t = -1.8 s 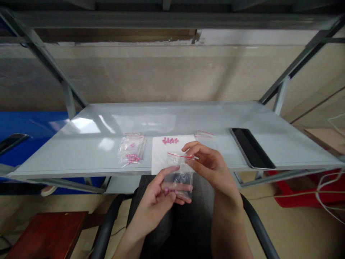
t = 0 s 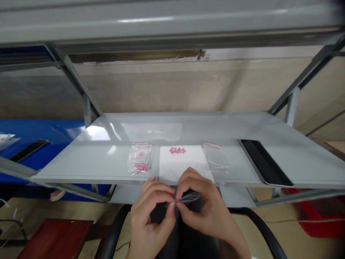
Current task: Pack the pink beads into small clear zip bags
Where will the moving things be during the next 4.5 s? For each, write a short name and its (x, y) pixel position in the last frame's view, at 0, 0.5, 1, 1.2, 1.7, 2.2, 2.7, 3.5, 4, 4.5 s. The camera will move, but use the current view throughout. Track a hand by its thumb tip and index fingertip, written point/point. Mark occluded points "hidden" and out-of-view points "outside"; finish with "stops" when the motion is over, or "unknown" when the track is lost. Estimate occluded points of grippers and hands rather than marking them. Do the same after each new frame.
small clear zip bag: (183, 200) (179, 203) (170, 220) (158, 219) (130, 180) (139, 158) stops
small clear zip bag: (216, 158) (216, 158) (216, 158) (216, 158) (216, 158) (216, 158) (190, 168) (183, 201) (182, 215) (180, 222)
left hand: (171, 200)/(177, 206) (166, 202)/(170, 208) (155, 220)/(160, 231) (142, 220)/(146, 229) (116, 163)/(122, 167) (126, 145)/(125, 138) (177, 193)/(182, 166) (172, 191)/(171, 186) (177, 221)/(167, 233) (182, 221)/(179, 245)
right hand: (180, 203)/(178, 204) (178, 204)/(178, 211) (174, 211)/(174, 216) (165, 208)/(170, 216) (182, 171)/(171, 164) (215, 163)/(212, 157) (203, 189)/(196, 176) (200, 214)/(200, 214) (175, 236)/(185, 234) (178, 226)/(184, 235)

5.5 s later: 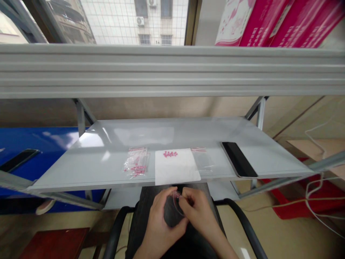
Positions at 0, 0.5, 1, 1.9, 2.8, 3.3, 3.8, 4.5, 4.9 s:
small clear zip bag: (177, 205) (176, 203) (170, 199) (166, 190) (167, 189) (169, 189) (168, 189) stops
left hand: (178, 214)/(176, 190) (177, 209)/(178, 191) (169, 204)/(171, 188) (167, 193)/(166, 180) (168, 192)/(167, 179) (171, 191)/(170, 178) stops

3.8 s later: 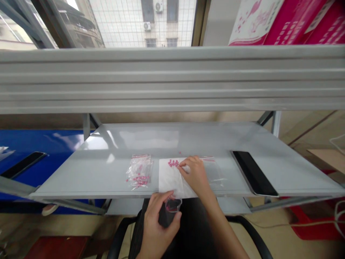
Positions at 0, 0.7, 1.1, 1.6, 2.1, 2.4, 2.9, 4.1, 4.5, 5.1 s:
small clear zip bag: (173, 206) (175, 205) (173, 205) (175, 208) (177, 214) (177, 218) (184, 220) (180, 219) (150, 209) (138, 174)
left hand: (175, 210)/(175, 194) (177, 208)/(176, 194) (175, 209)/(174, 195) (177, 213)/(177, 196) (180, 223)/(179, 201) (183, 225)/(178, 202) (176, 211)/(175, 196) (170, 210)/(172, 218) (137, 208)/(140, 212) (128, 161)/(128, 160)
right hand: (180, 167)/(180, 169) (178, 141)/(179, 139) (176, 142)/(177, 140) (177, 163)/(175, 164) (186, 177)/(186, 177) (184, 219)/(184, 185) (181, 211)/(175, 211) (178, 212)/(181, 217) (154, 206)/(156, 213) (170, 166)/(167, 162)

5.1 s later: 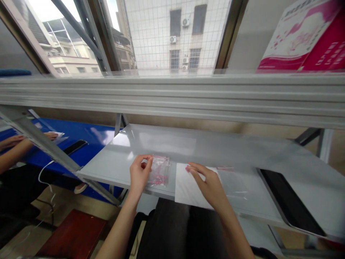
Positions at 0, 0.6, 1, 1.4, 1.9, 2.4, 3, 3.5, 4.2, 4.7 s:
small clear zip bag: (233, 183) (233, 183) (245, 188) (211, 210) (198, 213) (198, 222) (195, 224) (196, 228) (192, 209) (190, 203)
left hand: (152, 158)/(151, 158) (235, 192)/(237, 188) (239, 196)/(236, 176) (205, 204)/(202, 195) (187, 199)/(181, 185) (203, 224)/(195, 241) (187, 225)/(187, 239) (202, 243)/(200, 205) (195, 216)/(191, 196) (192, 209)/(189, 190)
right hand: (191, 169)/(187, 165) (242, 181)/(242, 177) (253, 184)/(250, 182) (226, 196)/(219, 192) (209, 217)/(212, 223) (195, 235)/(198, 235) (202, 229)/(208, 240) (207, 226)/(212, 235) (202, 178)/(201, 178) (198, 179)/(196, 180)

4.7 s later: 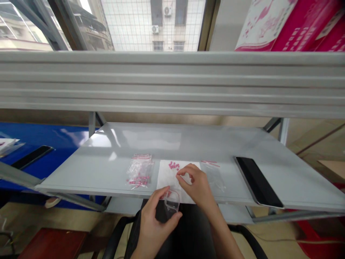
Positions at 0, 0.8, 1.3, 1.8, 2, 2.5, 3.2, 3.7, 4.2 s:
small clear zip bag: (171, 202) (173, 201) (169, 201) (165, 201) (165, 200) (164, 216) (155, 223) (152, 222) (163, 205)
left hand: (173, 208)/(170, 189) (174, 207)/(171, 188) (171, 205)/(168, 187) (166, 206)/(163, 188) (167, 206)/(163, 187) (172, 222)/(162, 198) (167, 232)/(155, 208) (163, 224)/(152, 205) (167, 210)/(161, 193)
right hand: (180, 175)/(177, 177) (180, 169)/(177, 172) (178, 175)/(175, 175) (180, 166)/(178, 169) (174, 176)/(173, 177) (180, 166)/(177, 166) (176, 168)/(177, 170) (180, 178)/(179, 177) (171, 188)/(168, 187)

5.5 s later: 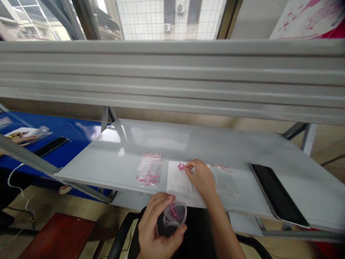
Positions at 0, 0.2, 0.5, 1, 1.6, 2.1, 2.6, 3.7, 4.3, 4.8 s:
small clear zip bag: (175, 214) (175, 206) (178, 212) (187, 222) (186, 220) (189, 240) (171, 239) (149, 169) stops
small clear zip bag: (227, 182) (227, 182) (227, 182) (227, 182) (227, 182) (227, 182) (227, 182) (227, 182) (224, 186) (205, 186)
left hand: (181, 219)/(173, 199) (179, 212)/(173, 194) (181, 212)/(178, 193) (180, 209)/(180, 199) (176, 212)/(179, 219) (182, 240)/(187, 255) (161, 231)/(164, 238) (141, 154)/(140, 148) (220, 193)/(226, 185) (207, 193)/(204, 185)
right hand: (188, 167)/(186, 170) (188, 170)/(186, 173) (189, 206)/(184, 201) (194, 206)/(196, 211) (201, 217)/(201, 212) (189, 239)/(192, 250) (182, 227)/(182, 235) (227, 179)/(220, 173) (231, 191)/(228, 184) (214, 203)/(213, 193)

